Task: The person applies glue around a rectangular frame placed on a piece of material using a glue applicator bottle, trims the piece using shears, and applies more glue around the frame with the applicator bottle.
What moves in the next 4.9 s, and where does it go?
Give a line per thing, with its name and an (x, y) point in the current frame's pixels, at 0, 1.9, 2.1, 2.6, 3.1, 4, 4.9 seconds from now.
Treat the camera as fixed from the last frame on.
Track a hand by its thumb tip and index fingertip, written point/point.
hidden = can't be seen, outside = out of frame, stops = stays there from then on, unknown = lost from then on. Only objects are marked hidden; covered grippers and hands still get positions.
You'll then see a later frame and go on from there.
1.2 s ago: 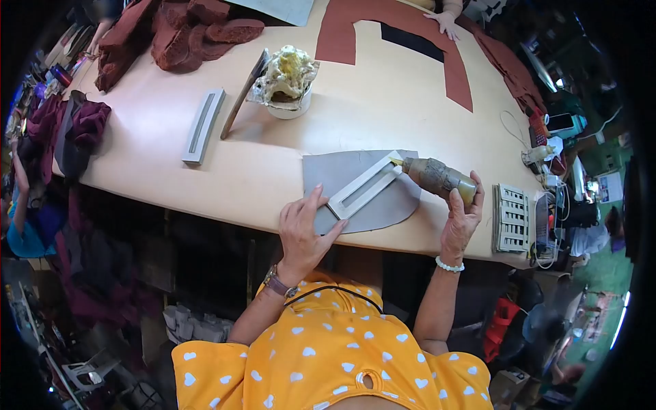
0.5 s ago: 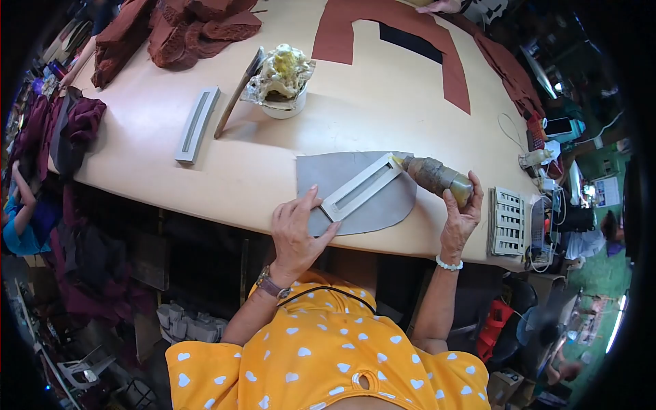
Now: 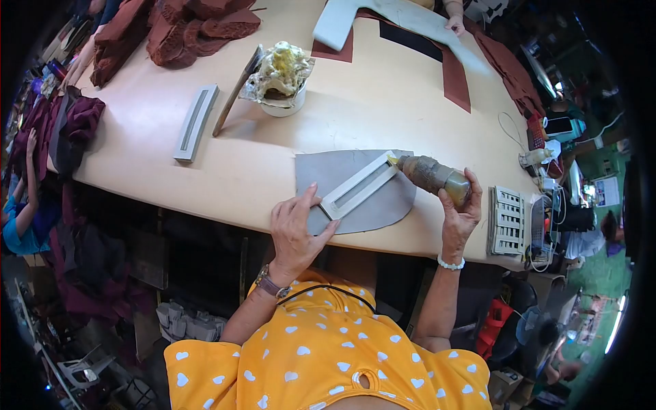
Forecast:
glue bottle with yellow nozzle: (433, 177) (435, 174) (433, 174) (402, 198) (428, 180) (380, 216) (417, 210)
right hand: (442, 191)/(466, 170) (450, 182)/(466, 169) (446, 182)/(462, 168) (418, 210)/(437, 191) (443, 187)/(459, 177) (407, 221)/(419, 200) (422, 231)/(440, 220)

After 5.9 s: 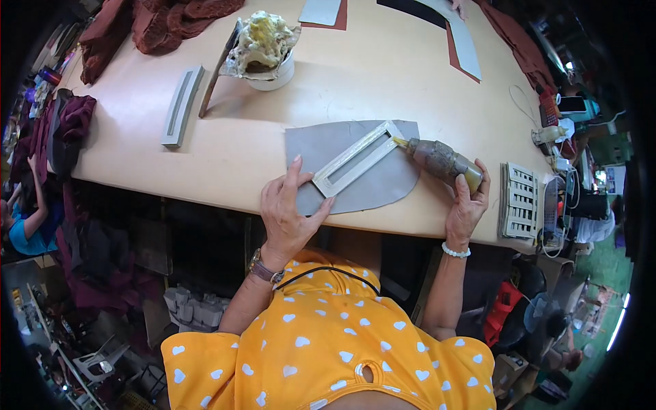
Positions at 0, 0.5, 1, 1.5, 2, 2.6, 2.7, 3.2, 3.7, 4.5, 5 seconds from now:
glue bottle with yellow nozzle: (443, 163) (405, 189) (426, 188) (434, 141) (453, 173) (453, 173) (453, 173) (453, 173) (453, 173) (450, 163) (403, 107)
grey slotted rectangular frame: (358, 159) (358, 159) (358, 159) (358, 159) (360, 158) (407, 153) (482, 147) (531, 204) (530, 205) (526, 202) (526, 202)
left hand: (324, 199)/(299, 156) (315, 194)/(295, 156) (308, 188)/(295, 156) (315, 193)/(299, 158) (315, 194)/(298, 158) (314, 192)/(304, 162) (313, 191)/(304, 162) (313, 190)/(307, 162) (313, 189)/(307, 163) (326, 203)/(300, 161) (325, 204)/(298, 161)
right hand: (458, 176)/(475, 161) (423, 202)/(443, 177) (450, 206)/(449, 186) (426, 156)/(433, 144) (409, 132)/(408, 116) (471, 136)/(461, 124) (525, 158)/(520, 147) (531, 234)/(536, 229) (529, 236)/(532, 232) (449, 183)/(471, 169) (423, 118)/(423, 116)

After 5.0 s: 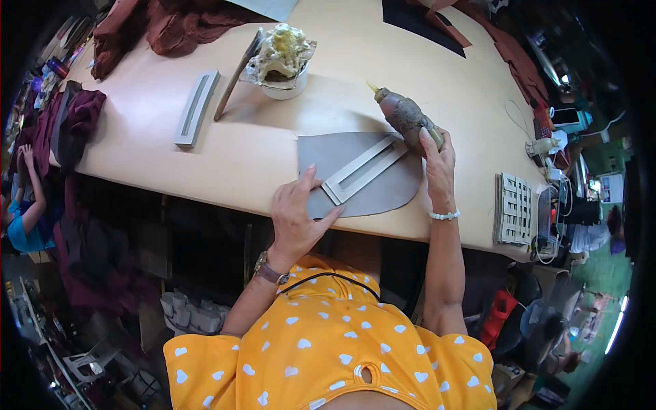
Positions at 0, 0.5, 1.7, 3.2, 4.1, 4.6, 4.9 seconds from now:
glue bottle with yellow nozzle: (408, 120) (404, 120) (438, 155) (450, 176) (398, 208) (446, 171) (364, 130)
right hand: (425, 131)/(425, 129) (421, 132)/(426, 128) (455, 162)/(467, 156) (469, 184)/(474, 175) (416, 216)/(433, 200) (465, 199)/(443, 175) (399, 139)/(359, 128)

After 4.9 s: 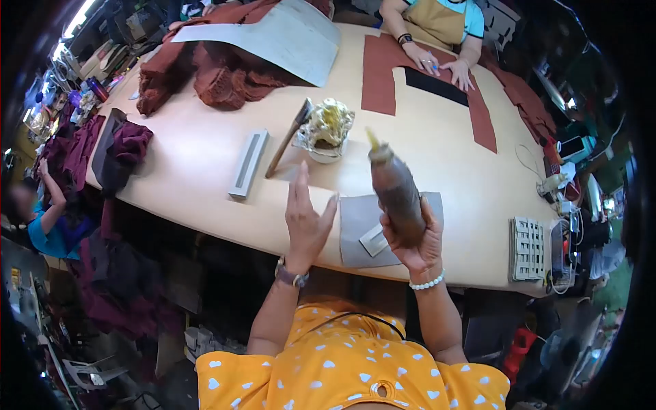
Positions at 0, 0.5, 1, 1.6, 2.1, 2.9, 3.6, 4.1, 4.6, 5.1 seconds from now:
glue bottle with yellow nozzle: (396, 193) (358, 149) (352, 180) (420, 175) (470, 213) (472, 225) stops
grey slotted rectangular frame: (377, 239) (377, 239) (377, 239) (377, 239) (377, 239) (406, 224) (535, 247) (529, 251) stops
left hand: (334, 201)/(306, 166) (338, 157)/(303, 123) (337, 155)/(297, 121) (334, 159)/(286, 120) (366, 248)/(344, 200) (375, 256)/(364, 219) (375, 257)/(365, 222) (377, 257)/(367, 224) (375, 257)/(368, 225) (370, 260)/(359, 228)
right hand: (424, 201)/(393, 192) (354, 174)/(381, 135) (350, 191)/(362, 161) (437, 184)/(428, 173) (452, 226)/(462, 208) (436, 205)/(436, 203) (533, 278)/(537, 274) (526, 278)/(529, 274) (527, 281)/(531, 277) (471, 238)/(487, 231)

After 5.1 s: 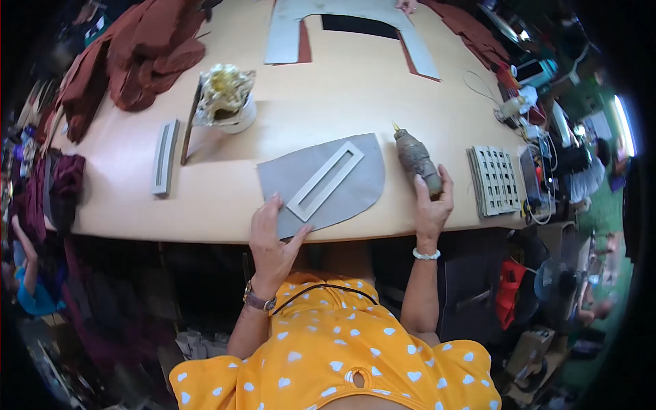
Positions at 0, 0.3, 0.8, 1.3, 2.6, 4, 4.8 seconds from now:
glue bottle with yellow nozzle: (417, 162) (416, 154) (402, 156) (399, 154) (352, 198) (390, 186) (419, 157)
right hand: (420, 177)/(439, 166) (436, 170)/(438, 157) (416, 161)/(426, 150) (412, 157)/(425, 145) (364, 206)/(382, 181) (406, 193)/(420, 175) (435, 180)/(431, 170)

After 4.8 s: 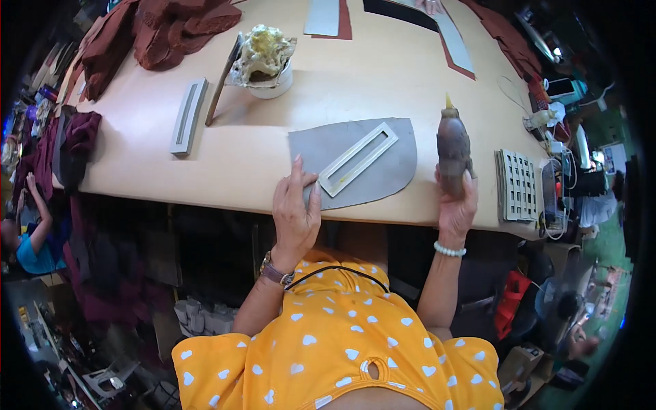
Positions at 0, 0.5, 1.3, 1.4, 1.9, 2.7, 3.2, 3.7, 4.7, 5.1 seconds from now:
glue bottle with yellow nozzle: (453, 150) (444, 138) stops
thin stack of grey slotted rectangular frames: (358, 159) (358, 158) (358, 157) (359, 156) (359, 156) (364, 153) (368, 156) (369, 170) (372, 191) (367, 191)
left hand: (314, 188)/(298, 157) (320, 190)/(300, 153) (321, 190)/(305, 156) (321, 189)/(306, 156) (321, 190)/(307, 158) (320, 189)/(310, 160) (323, 186)/(310, 154) (385, 161)/(374, 117) (378, 166)/(393, 140) (375, 162)/(372, 133)
right hand: (467, 174)/(463, 164) (400, 137)/(398, 127) (401, 133)/(396, 128) (403, 132)/(397, 127) (409, 131)/(402, 123) (405, 116)/(403, 110) (404, 114)/(399, 97) (418, 111)/(416, 94) (401, 144)/(411, 136) (400, 149)/(407, 137)

